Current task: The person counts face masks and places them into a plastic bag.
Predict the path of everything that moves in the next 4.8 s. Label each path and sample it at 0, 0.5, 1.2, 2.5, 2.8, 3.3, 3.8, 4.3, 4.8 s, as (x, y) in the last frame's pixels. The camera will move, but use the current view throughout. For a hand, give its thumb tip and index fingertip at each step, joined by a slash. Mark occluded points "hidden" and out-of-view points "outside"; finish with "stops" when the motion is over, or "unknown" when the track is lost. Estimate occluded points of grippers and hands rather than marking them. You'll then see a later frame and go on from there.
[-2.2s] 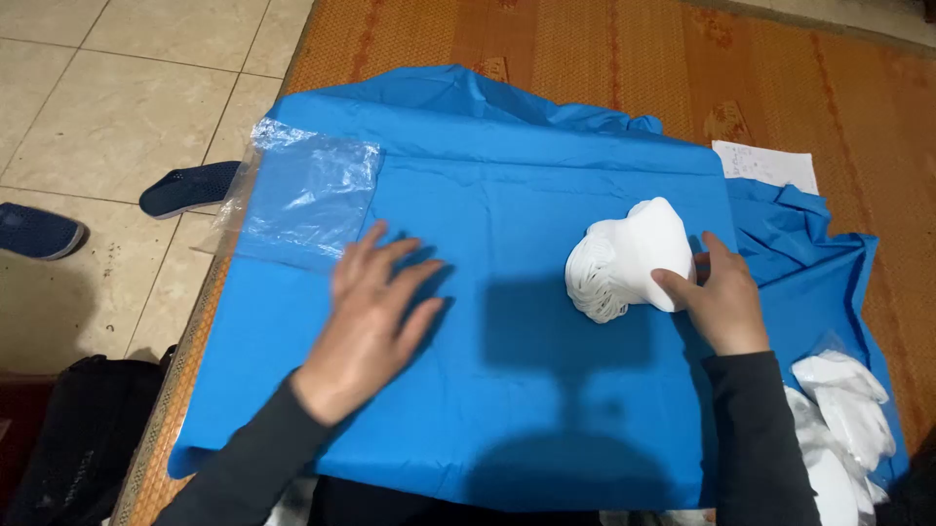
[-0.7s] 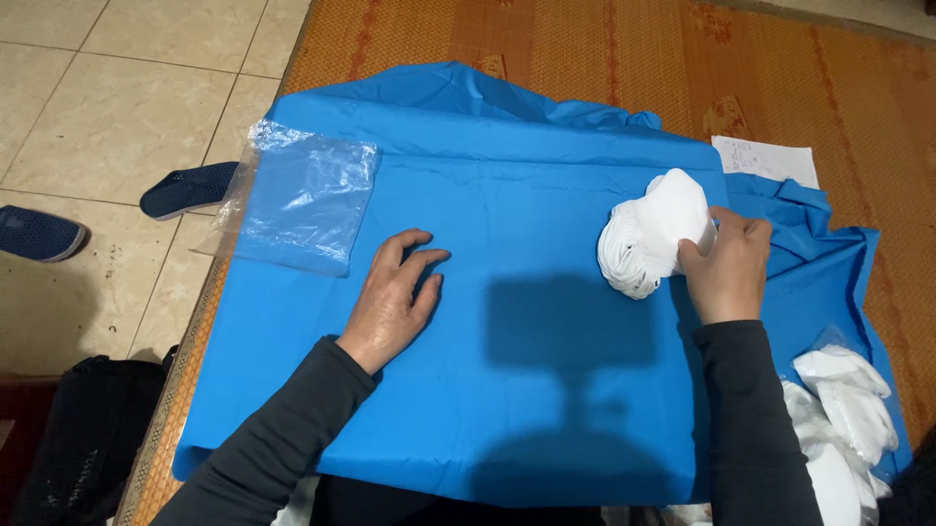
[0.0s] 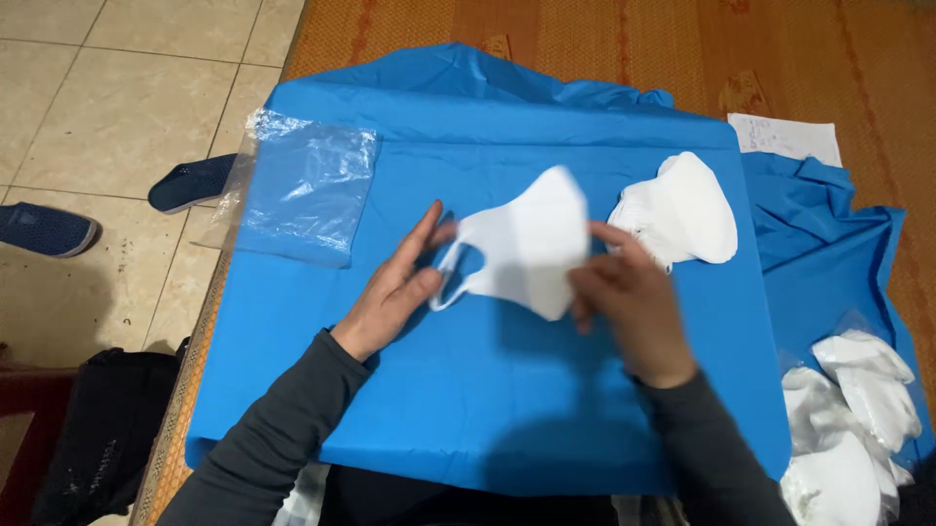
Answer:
white face mask: (526, 244) (510, 232) (511, 233) hidden hidden hidden hidden hidden hidden
white face mask: (682, 209) (682, 209) (667, 212) (520, 218) (509, 230) stops
left hand: (445, 279)/(439, 209) (444, 229)/(448, 204) (453, 231)/(446, 203) (465, 243)/(456, 183) (444, 236)/(449, 210) (450, 239)/(450, 211) (451, 223)/(443, 206) stops
right hand: (578, 276)/(582, 228) (550, 252)/(547, 219) (683, 216)/(713, 187) (556, 243)/(561, 202) (544, 247)/(556, 203) (546, 244)/(539, 226) (694, 225)/(724, 191) (674, 242)/(732, 201) (700, 230)/(722, 216)

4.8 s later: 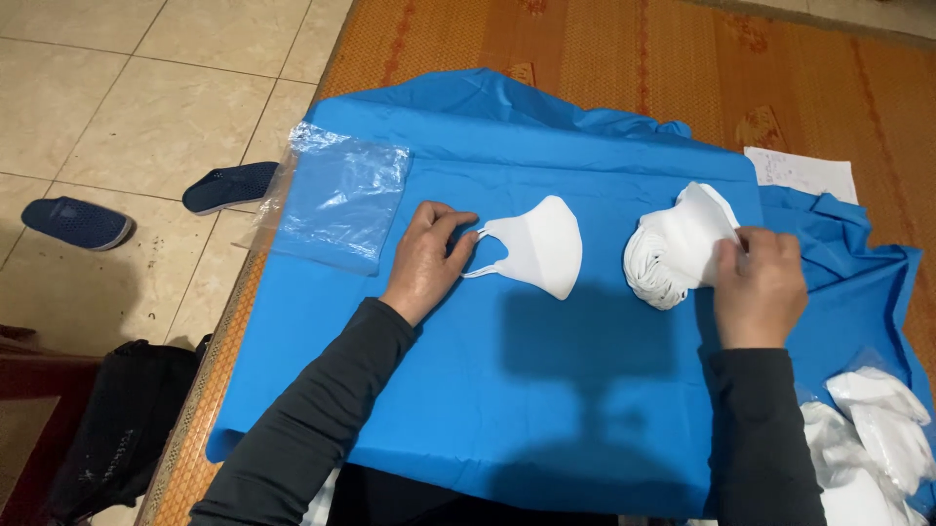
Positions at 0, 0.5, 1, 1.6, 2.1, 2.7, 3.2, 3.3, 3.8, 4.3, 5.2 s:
white face mask: (693, 232) (582, 239) (531, 243) (528, 247) (532, 245) (532, 245) (532, 245) (532, 245) hidden hidden hidden
white face mask: hidden (693, 239) (693, 239) (693, 239) (693, 239) (689, 233) (664, 222) (630, 223) (535, 238) stops
left hand: (474, 235)/(472, 219) (495, 256)/(483, 185) (472, 243)/(477, 220) (473, 245)/(471, 219) (460, 213)/(460, 202) (466, 217)/(467, 206) (481, 232)/(480, 203) (489, 240)/(491, 195) (475, 239)/(480, 207) (468, 245)/(475, 224) (471, 226)/(469, 213)
right hand: (719, 252)/(742, 239) (624, 264)/(631, 233) (570, 253)/(576, 217) (568, 261)/(567, 234) (694, 255)/(746, 229) (692, 257)/(740, 228) (708, 243)/(714, 239) (670, 248)/(668, 239) (576, 257)/(595, 216) (567, 257)/(567, 233) (701, 254)/(747, 216)

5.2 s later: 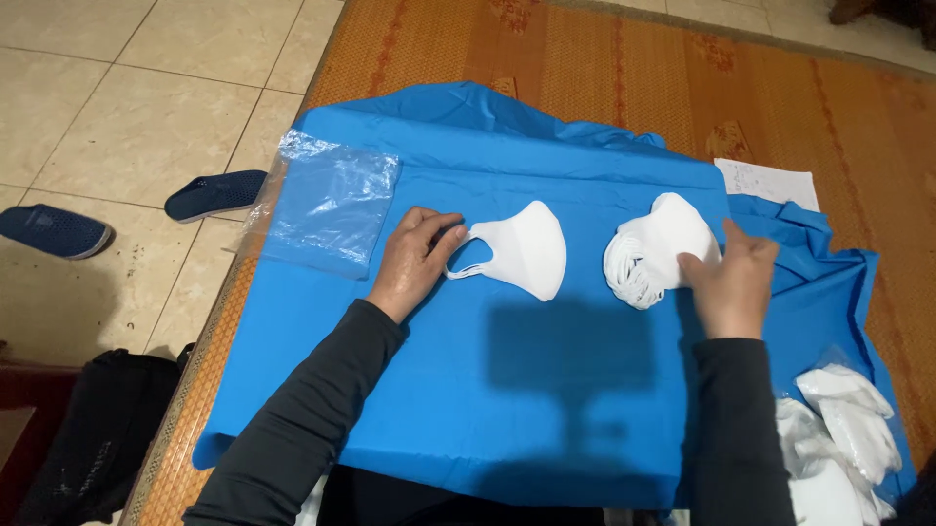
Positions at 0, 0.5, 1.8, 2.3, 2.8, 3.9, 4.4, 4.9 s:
white face mask: (671, 241) (671, 237) (524, 252) (526, 252) (526, 252) hidden hidden hidden
white face mask: hidden hidden (679, 244) (679, 244) (679, 244) (556, 240) (525, 251) (521, 252)
left hand: (461, 233)/(459, 221) (465, 233)/(462, 221) (465, 256)/(469, 232) (472, 247)/(466, 223) (469, 238)/(464, 222) (489, 273)/(481, 196) (467, 250)/(470, 225) (470, 254)/(466, 230)
right hand: (683, 258)/(726, 222) (682, 263)/(716, 233) (555, 266)/(556, 244) (615, 247)/(618, 226) (688, 263)/(736, 232) (610, 260)/(608, 232) (562, 267)/(569, 232) (563, 268)/(560, 244)

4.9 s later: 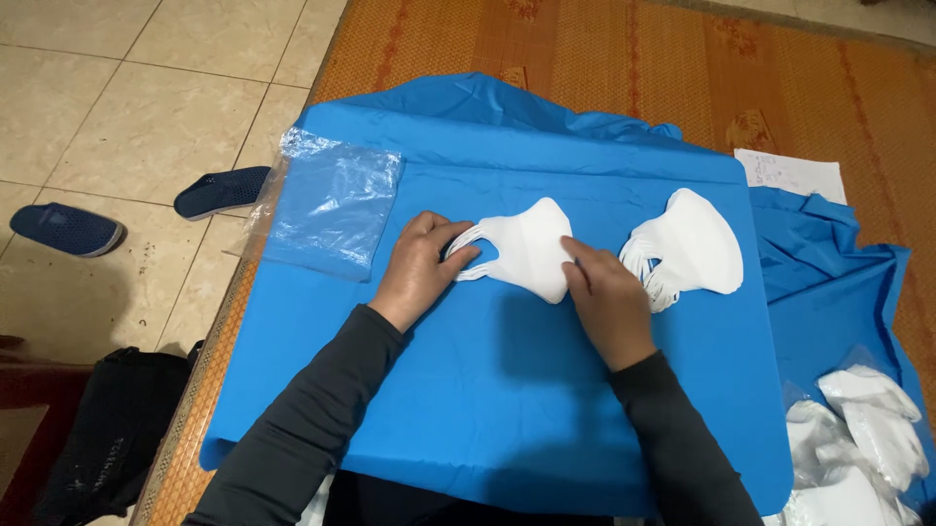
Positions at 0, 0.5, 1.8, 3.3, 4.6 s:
white face mask: (692, 243) (692, 243) (536, 232) (528, 246) (528, 246)
left hand: (474, 251)/(470, 226) (465, 231)/(464, 219) (482, 251)/(481, 200) (472, 233)/(470, 215) (472, 234)/(471, 219)
right hand: (569, 264)/(566, 239) (689, 260)/(734, 216) (579, 258)/(585, 212) (706, 251)/(730, 225) (693, 259)/(722, 223)

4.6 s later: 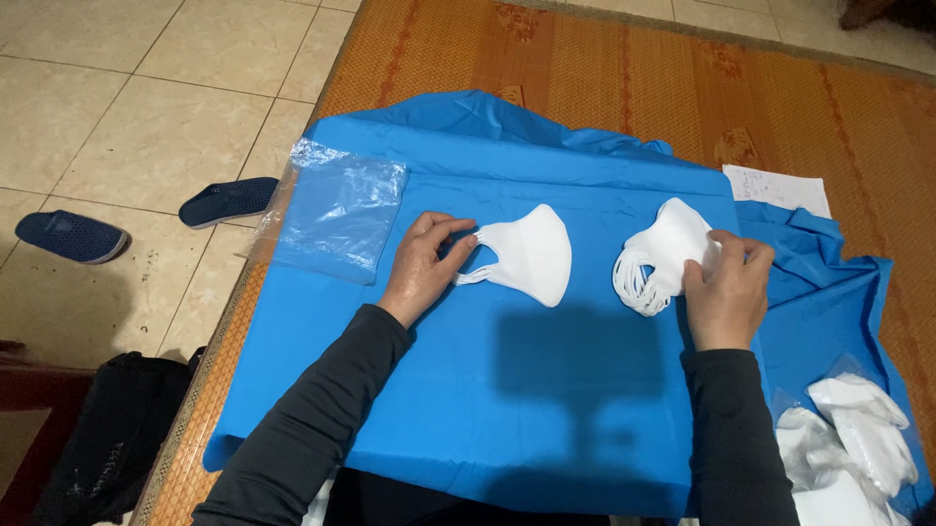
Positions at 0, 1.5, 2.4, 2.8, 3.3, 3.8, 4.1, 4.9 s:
white face mask: (674, 245) (526, 255) (528, 253) (528, 253) (528, 253) hidden hidden hidden
white face mask: hidden (680, 249) (680, 249) (678, 245) (633, 232) (538, 243) (529, 255) (528, 258)
left hand: (475, 242)/(474, 227) (470, 255)/(474, 232) (459, 225)/(464, 216) (461, 226)/(466, 215) (473, 241)/(473, 208) (468, 242)/(471, 211) (469, 250)/(474, 226) (471, 250)/(479, 232)
right hand: (688, 268)/(715, 234) (563, 271)/(556, 253) (688, 274)/(729, 238) (688, 274)/(720, 237) (677, 253)/(678, 234) (574, 267)/(591, 225) (563, 272)/(569, 238) (680, 249)/(687, 227)

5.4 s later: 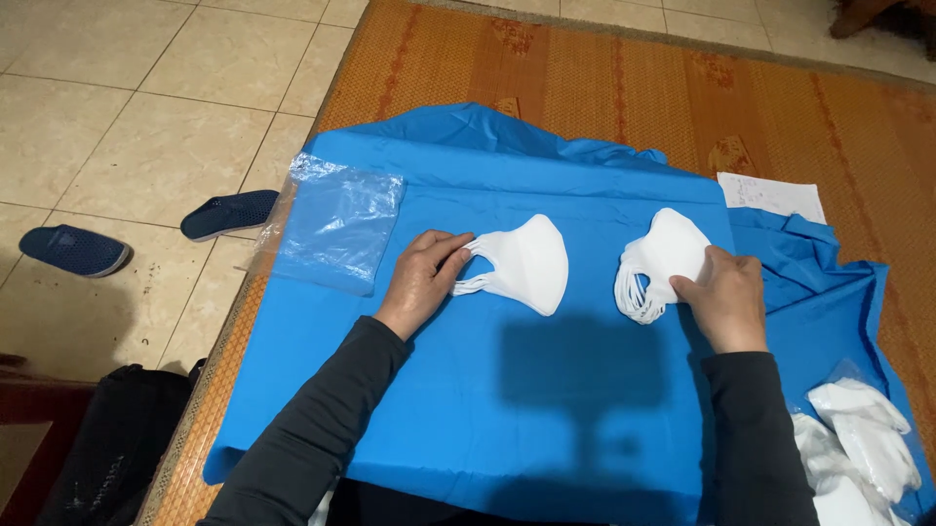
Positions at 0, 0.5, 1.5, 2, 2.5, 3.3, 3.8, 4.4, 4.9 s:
white face mask: (668, 256) (668, 253) (666, 254) (545, 254) (520, 260) (525, 261) (525, 261) (525, 261) hidden
white face mask: hidden hidden hidden (671, 256) (671, 256) (671, 256) (669, 254) (646, 241) (526, 258)
left hand: (468, 253)/(472, 237) (469, 254)/(470, 237) (470, 257)/(468, 234) (492, 279)/(481, 217) (467, 257)/(469, 235) (471, 255)/(462, 229) (472, 254)/(464, 232) (472, 253)/(466, 223) (463, 254)/(465, 220)
right hand: (672, 283)/(710, 251) (672, 285)/(716, 235) (697, 262)/(711, 257) (580, 278)/(569, 267) (553, 279)/(564, 244) (659, 264)/(678, 230) (673, 273)/(707, 243) (690, 248)/(701, 239) (562, 275)/(580, 231)

